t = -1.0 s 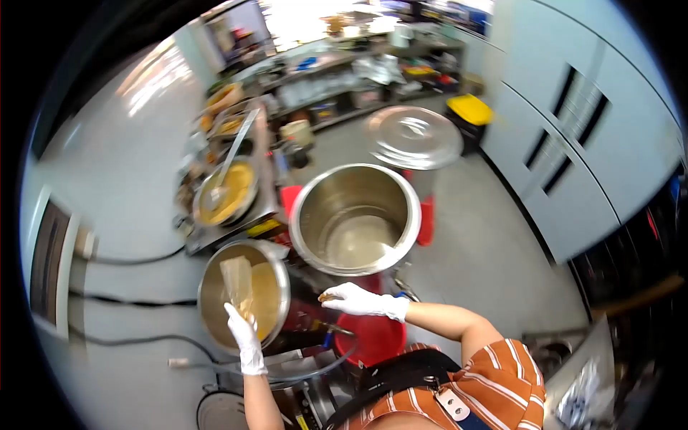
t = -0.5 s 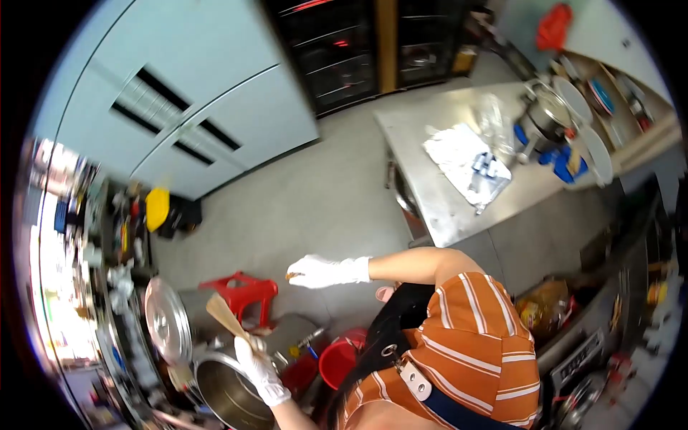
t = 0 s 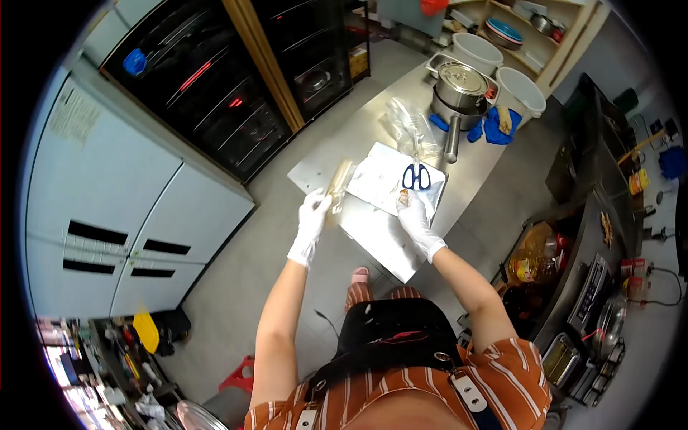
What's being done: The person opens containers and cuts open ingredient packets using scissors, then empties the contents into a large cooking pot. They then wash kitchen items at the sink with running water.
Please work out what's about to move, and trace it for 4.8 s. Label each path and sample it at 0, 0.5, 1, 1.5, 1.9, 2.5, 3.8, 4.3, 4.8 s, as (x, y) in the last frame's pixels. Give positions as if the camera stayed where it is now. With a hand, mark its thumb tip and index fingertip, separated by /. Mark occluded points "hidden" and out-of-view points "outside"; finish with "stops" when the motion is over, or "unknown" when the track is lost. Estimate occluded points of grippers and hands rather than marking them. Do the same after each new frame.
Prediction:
brown-stained clear plastic packet: (340, 183) (379, 161) (381, 159) (378, 160) (377, 159) (347, 153) (533, 104) (586, 109) (594, 94)
silver foil bag: (394, 183) (394, 183) (394, 183) (394, 183) (394, 183) (362, 168) (562, 114) (605, 126) (607, 114)
clear empty plastic bag: (411, 129) (411, 129) (411, 129) (411, 129) (411, 129) (404, 126) (586, 166) (589, 132) (594, 113)
left hand: (331, 200)/(330, 201) (372, 170)/(364, 170) (382, 168)/(371, 166) (380, 180)/(373, 176) (371, 178)/(369, 174) (341, 168)/(342, 159) (541, 127)/(533, 118) (590, 122)/(588, 119) (600, 106)/(597, 104)
right hand: (400, 200)/(400, 196) (389, 191)/(395, 186) (384, 183)/(388, 178) (374, 182)/(388, 176) (389, 162)/(401, 153) (410, 124)/(431, 115) (594, 164)/(596, 156) (593, 130)/(602, 129) (596, 113)/(602, 107)

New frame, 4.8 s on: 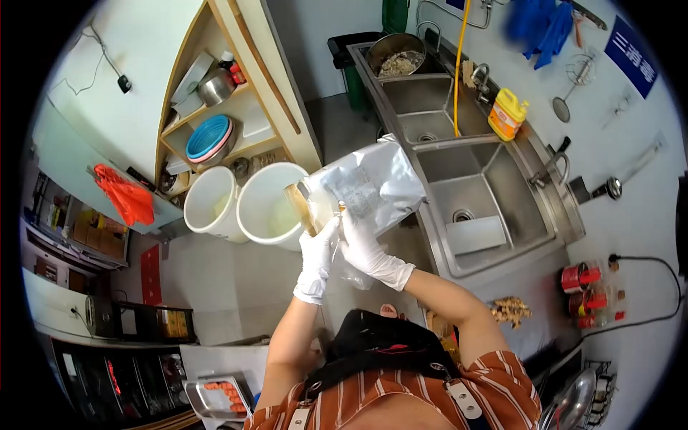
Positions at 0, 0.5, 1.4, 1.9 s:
brown-stained clear plastic packet: (303, 206) (298, 103) (327, 34) hidden
silver foil bag: (368, 187) (338, 98) (350, 33) (374, 33)
clear empty plastic bag: (342, 236) (331, 121) (345, 35) hidden
left hand: (335, 219)/(331, 213) (317, 112)/(313, 111) (337, 32)/(337, 34) (358, 32)/(355, 32)
right hand: (344, 236)/(345, 200) (349, 117)/(353, 104) (411, 79)/(416, 79) (415, 76)/(419, 80)

